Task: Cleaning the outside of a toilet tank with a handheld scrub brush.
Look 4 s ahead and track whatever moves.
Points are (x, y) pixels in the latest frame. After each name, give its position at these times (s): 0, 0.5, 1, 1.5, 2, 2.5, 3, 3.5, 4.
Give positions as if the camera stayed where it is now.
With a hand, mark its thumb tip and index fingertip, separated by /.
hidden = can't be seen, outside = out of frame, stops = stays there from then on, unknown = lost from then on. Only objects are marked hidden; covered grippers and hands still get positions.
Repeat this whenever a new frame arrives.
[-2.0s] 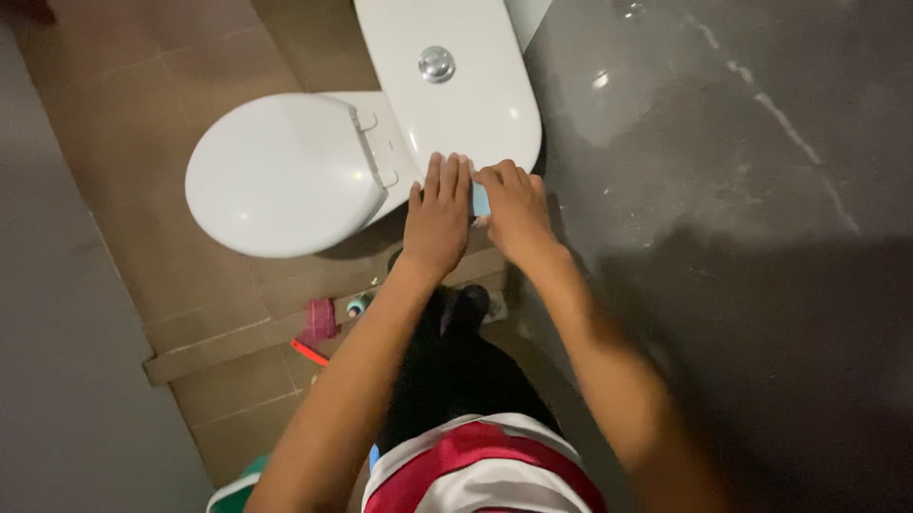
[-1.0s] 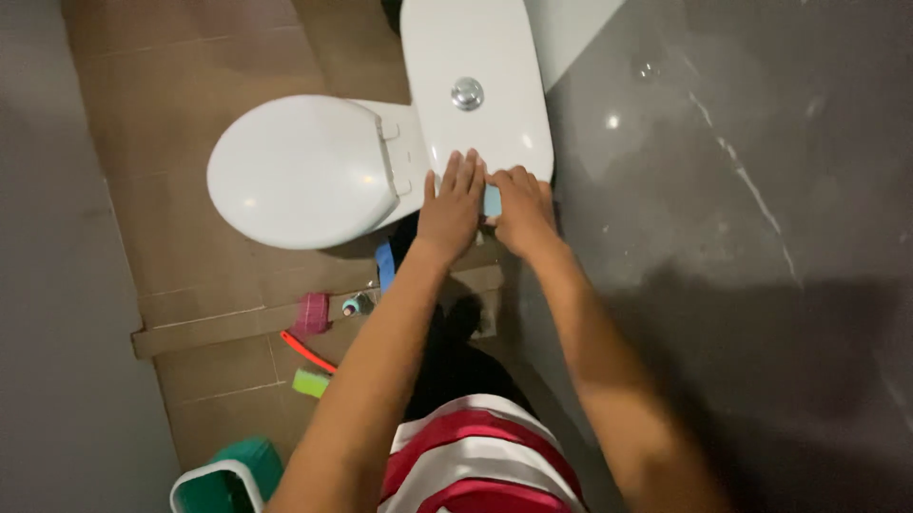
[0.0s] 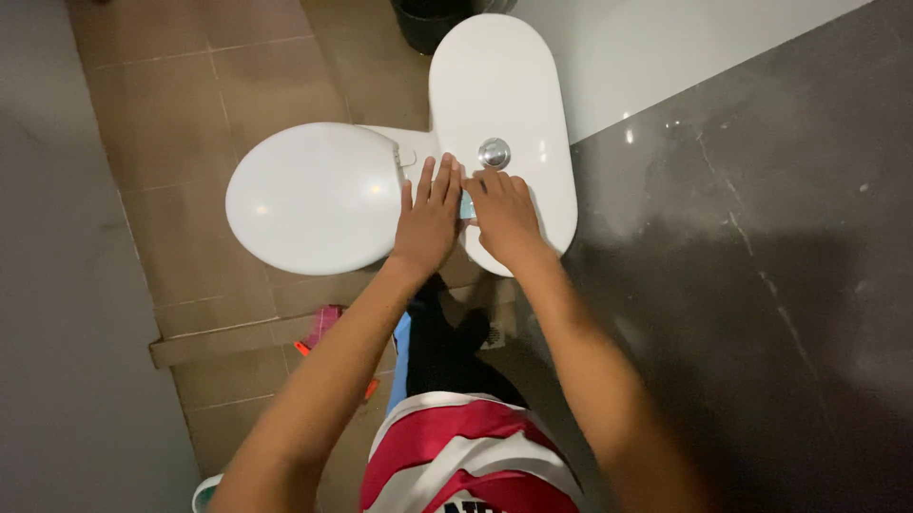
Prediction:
light blue scrub brush: (472, 207) (488, 228) (486, 223) (495, 230) (500, 226) (497, 226) (510, 188) (500, 194) (503, 200)
left hand: (465, 219)/(454, 163) (468, 237)/(471, 185) (468, 227)/(477, 172) (482, 239)/(489, 177) (494, 205)/(500, 165) (479, 220)/(481, 170) (469, 204)/(468, 167) (465, 201)/(465, 168) (464, 197)/(468, 165)
right hand: (473, 220)/(463, 179) (483, 244)/(480, 203) (481, 236)/(484, 193) (493, 247)/(496, 204) (489, 237)/(504, 196) (479, 251)/(486, 202) (490, 208)/(520, 159) (488, 207)/(519, 164) (491, 215)/(523, 172)

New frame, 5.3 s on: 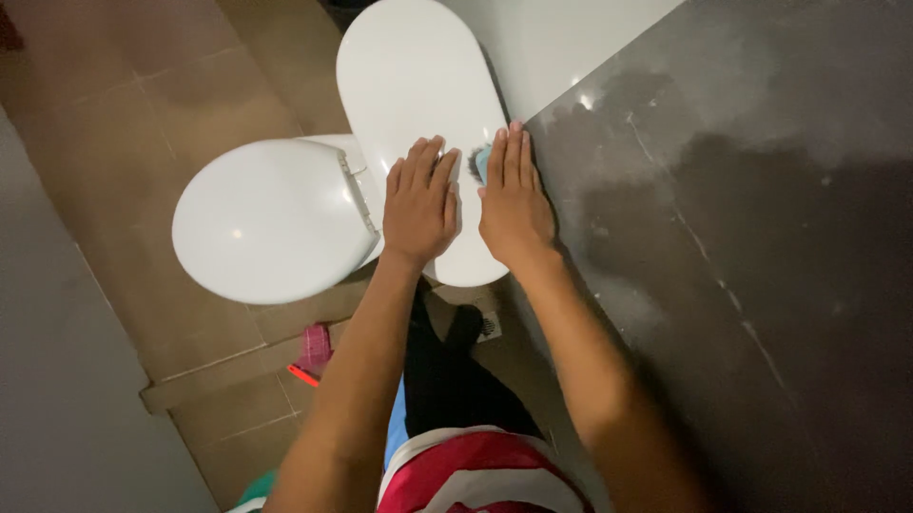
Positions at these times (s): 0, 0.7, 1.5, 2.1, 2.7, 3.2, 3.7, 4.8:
light blue scrub brush: (491, 168) (495, 179) (484, 190) (488, 167) (492, 192) (499, 190) (484, 151) (482, 141)
left hand: (450, 190)/(452, 151) (447, 191)/(453, 155) (442, 191)/(451, 153) (444, 187)/(451, 145) (441, 184)/(448, 141) (442, 187)/(451, 143) (437, 184)/(444, 143) (434, 188)/(434, 134)
right hand: (481, 190)/(506, 136) (485, 202)/(509, 149) (480, 210)/(496, 158) (480, 185)/(499, 128) (485, 210)/(502, 158) (494, 214)/(511, 158) (473, 174)/(495, 115) (475, 164)/(495, 103)

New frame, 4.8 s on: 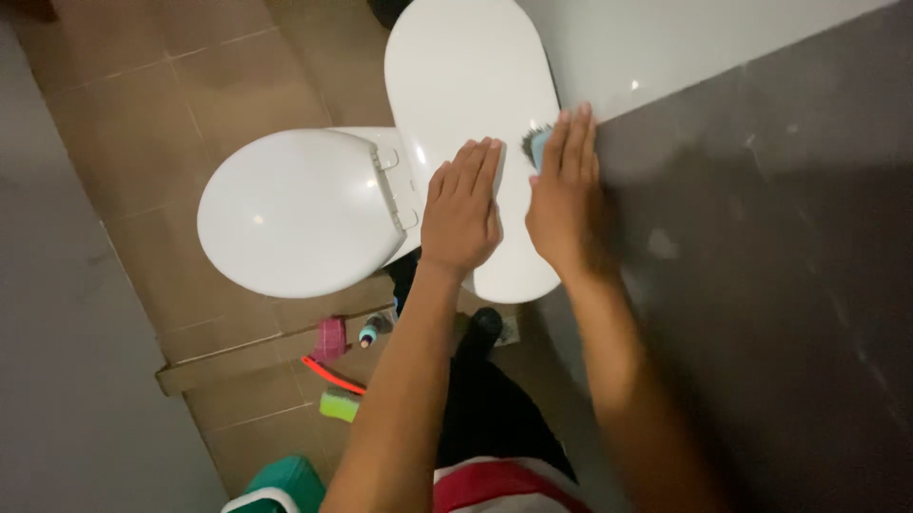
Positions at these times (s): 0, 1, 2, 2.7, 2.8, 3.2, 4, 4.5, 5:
light blue scrub brush: (546, 151) (536, 132) (537, 136) (537, 140) (537, 150) (533, 135) (543, 184) (533, 73) (535, 140)
right hand: (534, 175)/(568, 112) (529, 158)/(554, 89) (529, 164)/(555, 98) (532, 160)/(556, 101) (535, 177)/(553, 115) (529, 159)/(551, 93) (535, 209)/(556, 150) (525, 100)/(550, 21) (529, 166)/(546, 101)

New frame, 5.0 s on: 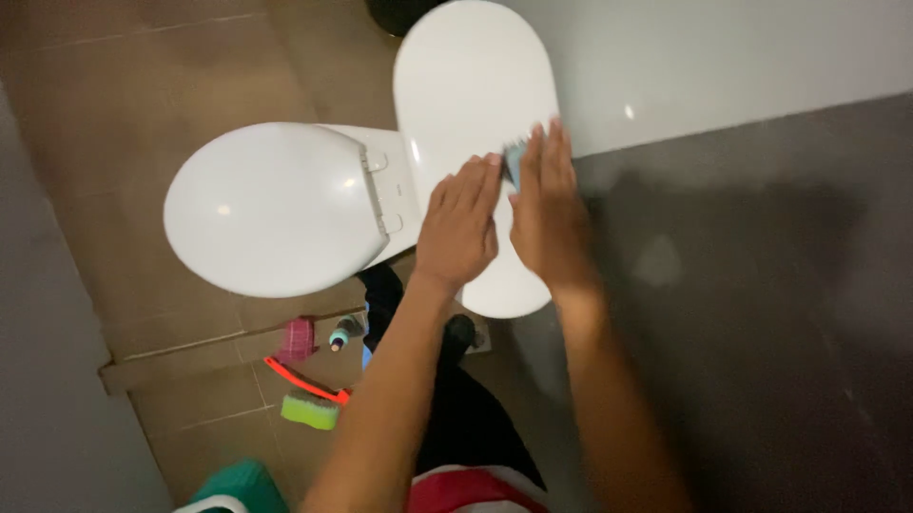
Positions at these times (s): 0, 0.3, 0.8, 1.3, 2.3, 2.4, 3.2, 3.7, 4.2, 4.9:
light blue scrub brush: (522, 165) (532, 159) (528, 191) (521, 213) (527, 164) (527, 152) (551, 203) (548, 182) (545, 185) (547, 223)
left hand: (484, 210)/(493, 152) (491, 218)/(501, 163) (496, 221)/(511, 173) (497, 221)/(508, 174) (495, 219)/(486, 168) (498, 219)/(488, 169) (500, 223)/(499, 181) (509, 225)/(502, 181) (509, 226)/(501, 182) (506, 233)/(495, 190)
right hand: (514, 191)/(536, 128) (519, 188)/(553, 122) (524, 213)/(547, 155) (516, 232)/(537, 172) (525, 191)/(515, 124) (526, 179)/(521, 110) (539, 227)/(554, 163) (535, 208)/(549, 139) (539, 213)/(550, 146) (539, 247)/(554, 186)

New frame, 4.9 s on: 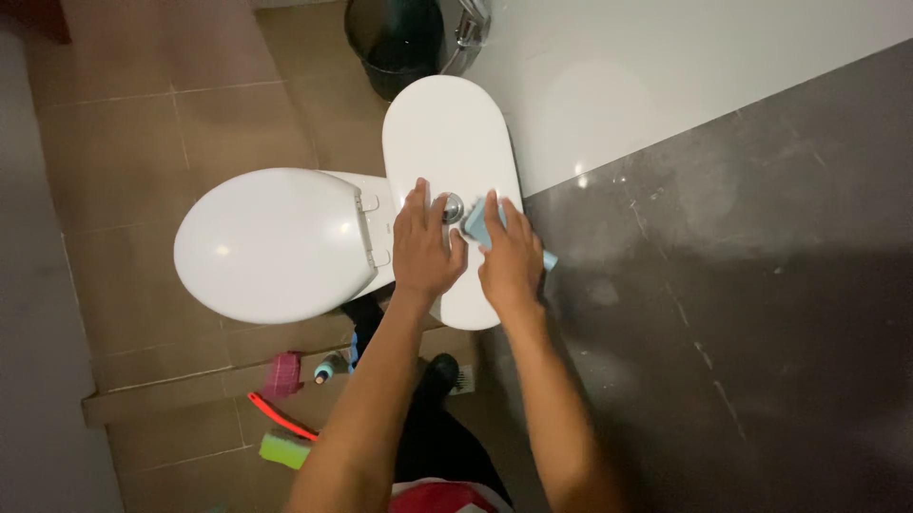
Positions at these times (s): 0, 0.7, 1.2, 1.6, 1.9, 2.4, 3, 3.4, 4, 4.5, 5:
light blue scrub brush: (491, 227) (467, 171) (474, 205) (474, 265) (466, 301) (463, 234) (408, 180) (413, 186) (413, 183) (414, 178) (411, 171)
left hand: (454, 234)/(442, 196) (452, 234)/(435, 187) (454, 232)/(432, 184) (448, 283)/(454, 233) (441, 321)/(454, 268) (452, 242)/(441, 200) (398, 202)/(402, 141) (398, 210)/(398, 149) (388, 194)/(400, 138) (392, 188)/(402, 134) (383, 187)/(399, 133)
right hand: (487, 250)/(493, 193) (466, 194)/(464, 133) (472, 228)/(473, 170) (472, 283)/(476, 233) (466, 321)/(475, 269) (466, 252)/(476, 214) (415, 184)/(414, 152) (402, 203)/(409, 158) (417, 206)/(412, 143) (410, 204)/(411, 141) (403, 204)/(408, 139)

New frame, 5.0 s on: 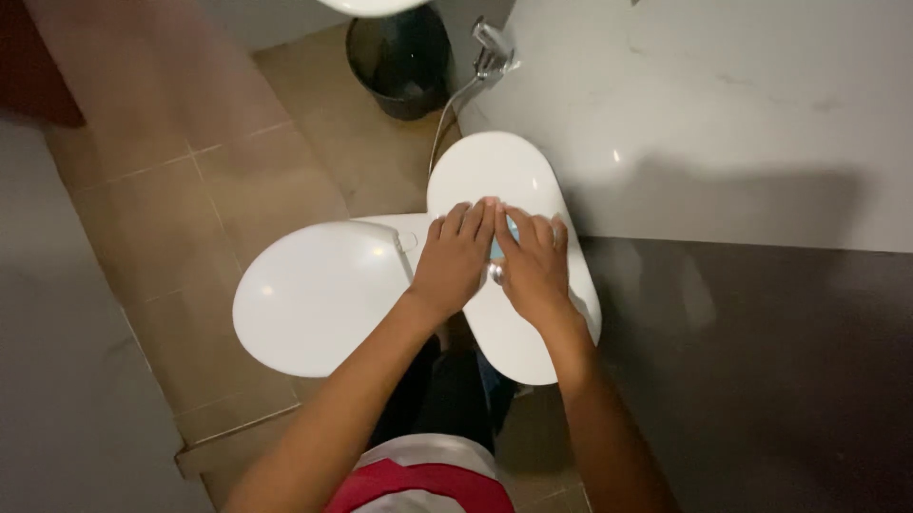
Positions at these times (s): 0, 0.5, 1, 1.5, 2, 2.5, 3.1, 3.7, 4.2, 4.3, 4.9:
light blue scrub brush: (504, 238) (492, 195) (487, 204) (481, 203) (489, 215) (501, 195) (510, 210) (515, 202) (513, 220) (514, 205) (526, 190)
left hand: (477, 257)/(489, 206) (476, 215)/(482, 158) (466, 224)/(469, 162) (462, 226)/(463, 164) (463, 221)/(473, 168) (485, 253)/(471, 164) (488, 255)/(467, 164) (490, 253)/(469, 168) (486, 252)/(469, 165) (486, 250)/(466, 165) (488, 244)/(466, 177)
right hand: (497, 268)/(497, 210) (485, 215)/(483, 163) (483, 228)/(478, 170) (476, 227)/(471, 172) (490, 241)/(489, 197) (500, 225)/(484, 190) (514, 238)/(499, 208) (521, 228)/(509, 198) (518, 248)/(507, 217) (524, 230)/(513, 201) (532, 217)/(523, 185)

